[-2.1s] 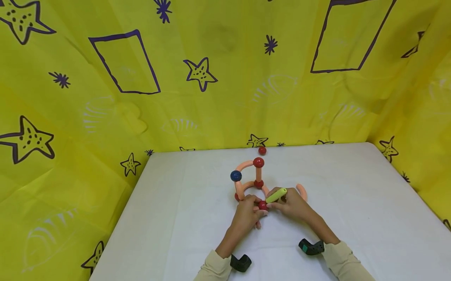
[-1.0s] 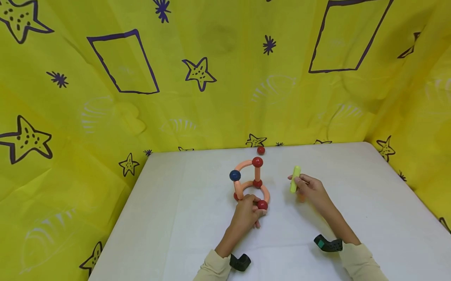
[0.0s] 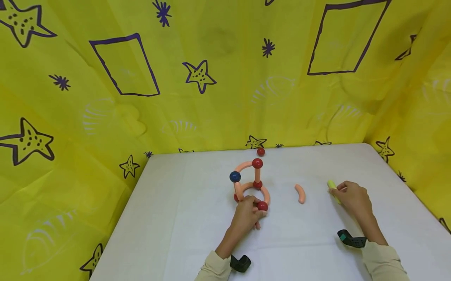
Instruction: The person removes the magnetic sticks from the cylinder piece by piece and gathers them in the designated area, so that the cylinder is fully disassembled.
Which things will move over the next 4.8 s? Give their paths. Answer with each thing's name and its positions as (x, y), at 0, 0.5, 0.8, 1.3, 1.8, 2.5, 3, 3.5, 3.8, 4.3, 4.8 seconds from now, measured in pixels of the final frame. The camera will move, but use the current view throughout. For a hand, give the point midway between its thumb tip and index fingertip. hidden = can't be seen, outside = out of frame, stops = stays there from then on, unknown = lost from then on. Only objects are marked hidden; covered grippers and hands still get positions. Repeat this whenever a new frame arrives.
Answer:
left hand: (268, 209) (268, 210) (267, 210) (267, 210) (268, 210) (268, 210) (274, 208) (234, 175) (237, 175) (239, 179) (240, 179)
right hand: (338, 191) (336, 191) (336, 192) (336, 193) (336, 191) (311, 184) (277, 196) (266, 202) (265, 204) (264, 203) (264, 207)

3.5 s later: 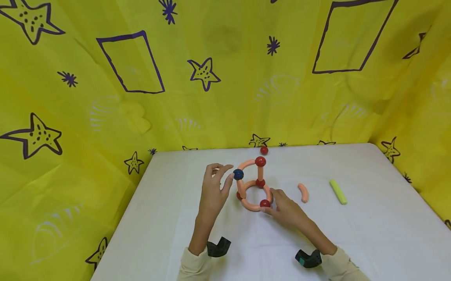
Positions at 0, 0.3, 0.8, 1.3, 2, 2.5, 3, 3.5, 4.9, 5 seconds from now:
curved peach magnetic stick: (242, 189) (242, 189) (242, 189) (242, 189) (246, 193) (254, 196) (259, 195) (259, 194) (261, 199) (261, 199)
curved peach magnetic stick: (246, 163) (246, 163) (246, 163) (246, 163) (243, 166) (239, 170) stops
red magnetic ball: (261, 162) (261, 162) (261, 162) (261, 162) (255, 161) (248, 162) (244, 163) stops
left hand: (237, 173) (240, 173) (242, 176) (243, 177) (244, 182) (248, 188) (250, 190) stops
right hand: (269, 200) (268, 202) (267, 202) (267, 205) (270, 196) (269, 192) (268, 189) (268, 183) (258, 191) (258, 192)

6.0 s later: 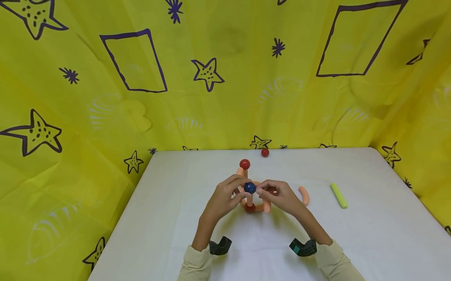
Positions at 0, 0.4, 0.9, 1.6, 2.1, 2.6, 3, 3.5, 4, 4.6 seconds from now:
curved peach magnetic stick: (266, 201) (274, 197) (301, 190) (312, 196) stops
right hand: (262, 193) (272, 187) (300, 180) (311, 187) (315, 189) (314, 190) (314, 188) (289, 185) (273, 189) (270, 192)

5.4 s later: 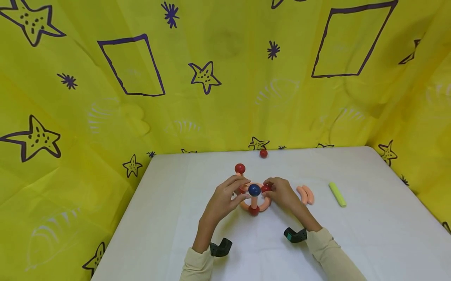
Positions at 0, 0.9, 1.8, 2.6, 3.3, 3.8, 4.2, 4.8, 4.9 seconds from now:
curved peach magnetic stick: (241, 186) (246, 191) (246, 190) (246, 194) (242, 196) hidden hidden hidden hidden
left hand: (253, 190) (256, 194) (256, 194) (254, 198) (254, 197) (244, 196) (237, 192) (242, 192) (242, 192)
right hand: (267, 189) (264, 179) (261, 192) (261, 191) (260, 192) (259, 193) (266, 175) (246, 172) (244, 173)

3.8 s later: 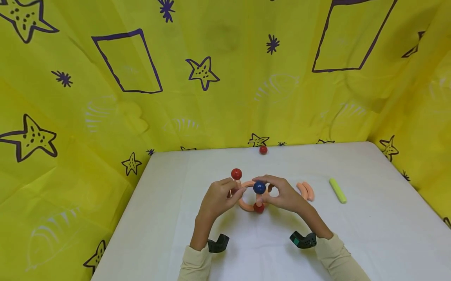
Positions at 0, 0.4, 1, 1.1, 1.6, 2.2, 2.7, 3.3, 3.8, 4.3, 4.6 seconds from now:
curved peach magnetic stick: hidden hidden hidden hidden hidden (236, 186) (232, 189) (229, 188) (221, 185) (211, 192) (209, 193)
left hand: (244, 194) (237, 190) (241, 190) (242, 190) (242, 190) (242, 187) (238, 181) (238, 182) (227, 179) (216, 186) (214, 187)
right hand: (259, 191) (266, 173) (246, 170) (243, 170) stops

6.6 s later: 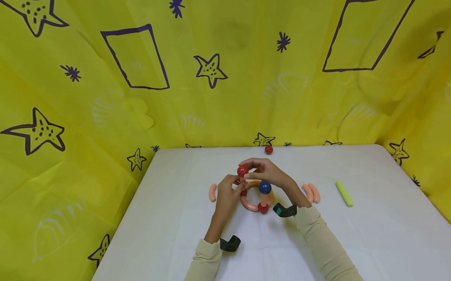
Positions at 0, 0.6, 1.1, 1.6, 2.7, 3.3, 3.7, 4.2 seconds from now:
red magnetic ball: (242, 171) (243, 170) (243, 171) (246, 163) (271, 158) (278, 154) (279, 151) (277, 150)
right hand: (246, 172) (247, 173) (246, 172) (250, 166) (274, 157) (281, 154) (282, 151) (283, 150)

